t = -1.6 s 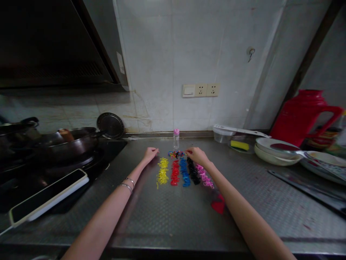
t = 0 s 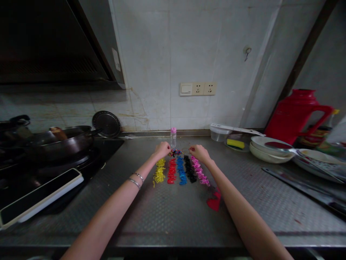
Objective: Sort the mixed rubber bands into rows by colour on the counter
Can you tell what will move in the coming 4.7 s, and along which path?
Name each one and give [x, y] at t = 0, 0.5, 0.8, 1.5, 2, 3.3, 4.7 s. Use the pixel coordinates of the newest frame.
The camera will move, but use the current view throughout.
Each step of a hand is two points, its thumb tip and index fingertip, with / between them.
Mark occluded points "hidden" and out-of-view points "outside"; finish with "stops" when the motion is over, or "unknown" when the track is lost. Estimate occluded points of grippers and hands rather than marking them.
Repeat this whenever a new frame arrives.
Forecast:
black rubber band: [171, 149] [191, 156] hidden hidden hidden hidden hidden
left hand: [171, 150]/[170, 151] [190, 157]/[192, 156] [180, 152]/[181, 151] [156, 147]/[157, 149] [156, 147]/[157, 150] [156, 148]/[157, 151] [171, 153]/[172, 151]
right hand: [191, 151]/[189, 150] [199, 145]/[196, 144] [197, 146]/[195, 146] [185, 153]/[182, 152] [183, 152]/[181, 152] [184, 157]/[182, 156] [192, 154]/[189, 153]

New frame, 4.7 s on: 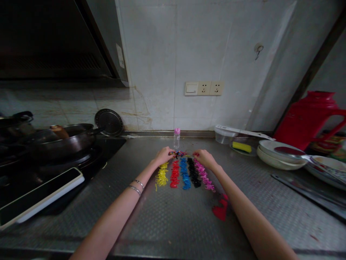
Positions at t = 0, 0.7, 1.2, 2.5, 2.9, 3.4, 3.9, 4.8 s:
pink rubber band: hidden [170, 152] [171, 147] [168, 140] [168, 140] [194, 157] [197, 157] hidden
left hand: [174, 155]/[175, 153] [170, 152]/[170, 153] [171, 147]/[172, 148] [169, 141]/[169, 141] [168, 142]/[169, 142] [193, 158]/[195, 158] [198, 156]/[199, 156] [160, 149]/[162, 149]
right hand: [196, 156]/[193, 156] [196, 157]/[193, 156] [192, 156]/[189, 154] [175, 157]/[170, 154] [172, 161]/[166, 158] [209, 152]/[205, 150] [207, 154]/[203, 151] [194, 154]/[189, 153]

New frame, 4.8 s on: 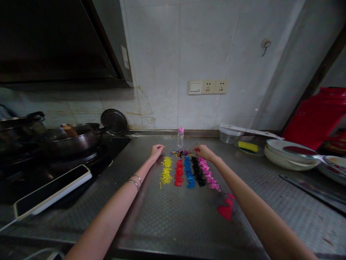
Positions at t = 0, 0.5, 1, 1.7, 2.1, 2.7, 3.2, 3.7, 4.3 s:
yellow rubber band: hidden hidden hidden hidden [177, 154] [176, 154] [167, 153] [164, 154] hidden
left hand: [164, 147]/[165, 148] [161, 148]/[164, 147] [161, 148]/[164, 147] [167, 149]/[168, 149] [178, 155]/[177, 155] [175, 156]/[176, 157] [167, 154]/[169, 155] [163, 153]/[164, 154] [165, 150]/[166, 151]
right hand: [198, 152]/[193, 152] [195, 154]/[188, 152] [174, 154]/[168, 151] [196, 149]/[191, 146] [199, 151]/[195, 149] [196, 152]/[192, 151] [193, 153]/[190, 151] [191, 151]/[190, 151] [190, 149]/[189, 150]

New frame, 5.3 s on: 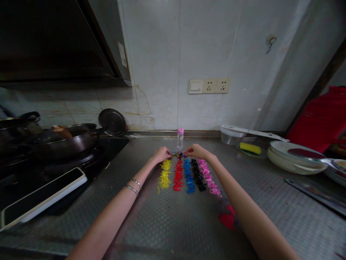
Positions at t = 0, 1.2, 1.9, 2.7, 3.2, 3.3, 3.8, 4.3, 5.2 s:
left hand: [172, 157]/[171, 155] [185, 156]/[185, 158] [173, 149]/[174, 150] [174, 154]/[175, 155] [180, 161]/[181, 161] [180, 161]/[181, 161] [179, 156]/[178, 158] [173, 152]/[175, 152] [170, 153]/[171, 153]
right hand: [187, 154]/[185, 155] [195, 150]/[192, 150] [190, 155]/[188, 156] [194, 152]/[193, 153] [193, 151]/[191, 151] [192, 151]/[191, 151] [197, 150]/[196, 151] [184, 159]/[182, 159] [184, 159]/[180, 157]

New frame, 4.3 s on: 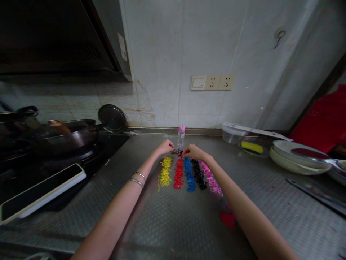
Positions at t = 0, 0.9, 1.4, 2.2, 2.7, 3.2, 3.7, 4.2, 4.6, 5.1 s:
blue rubber band: hidden hidden hidden hidden hidden hidden [189, 153] [184, 144] [184, 144] [182, 151]
left hand: [173, 149]/[175, 150] [170, 151]/[172, 151] [170, 150]/[171, 150] [170, 150]/[171, 151] [171, 151]/[172, 151] [171, 150]/[172, 150] [172, 151]/[173, 150] [184, 149]/[186, 146] [185, 146]/[185, 147] [182, 151]/[182, 153]
right hand: [185, 156]/[182, 157] [184, 156]/[180, 155] [185, 155]/[180, 155] [198, 156]/[194, 155] [196, 151]/[193, 152] [194, 152]/[192, 153] [193, 153]/[190, 152] [186, 145]/[184, 145] [187, 144]/[185, 144] [197, 151]/[195, 151]

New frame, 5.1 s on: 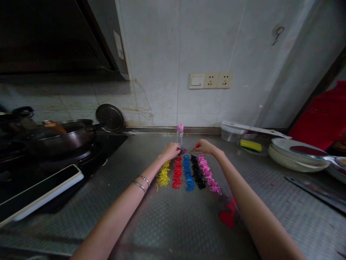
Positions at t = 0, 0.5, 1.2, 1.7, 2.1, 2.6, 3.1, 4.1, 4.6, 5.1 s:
left hand: [181, 151]/[181, 152] [185, 155]/[186, 156] [180, 147]/[181, 148] [172, 145]/[174, 147] [171, 146]/[173, 148] [171, 149]/[173, 149] [171, 150]/[172, 150] [172, 150]/[171, 150] [171, 147]/[171, 147] [165, 152]/[166, 152]
right hand: [196, 150]/[194, 150] [197, 153]/[195, 155] [190, 150]/[186, 147] [187, 152]/[186, 151] [187, 151]/[185, 150] [186, 152]/[185, 151] [188, 153]/[186, 154] [190, 150]/[187, 150] [189, 151]/[185, 148] [188, 152]/[187, 152]

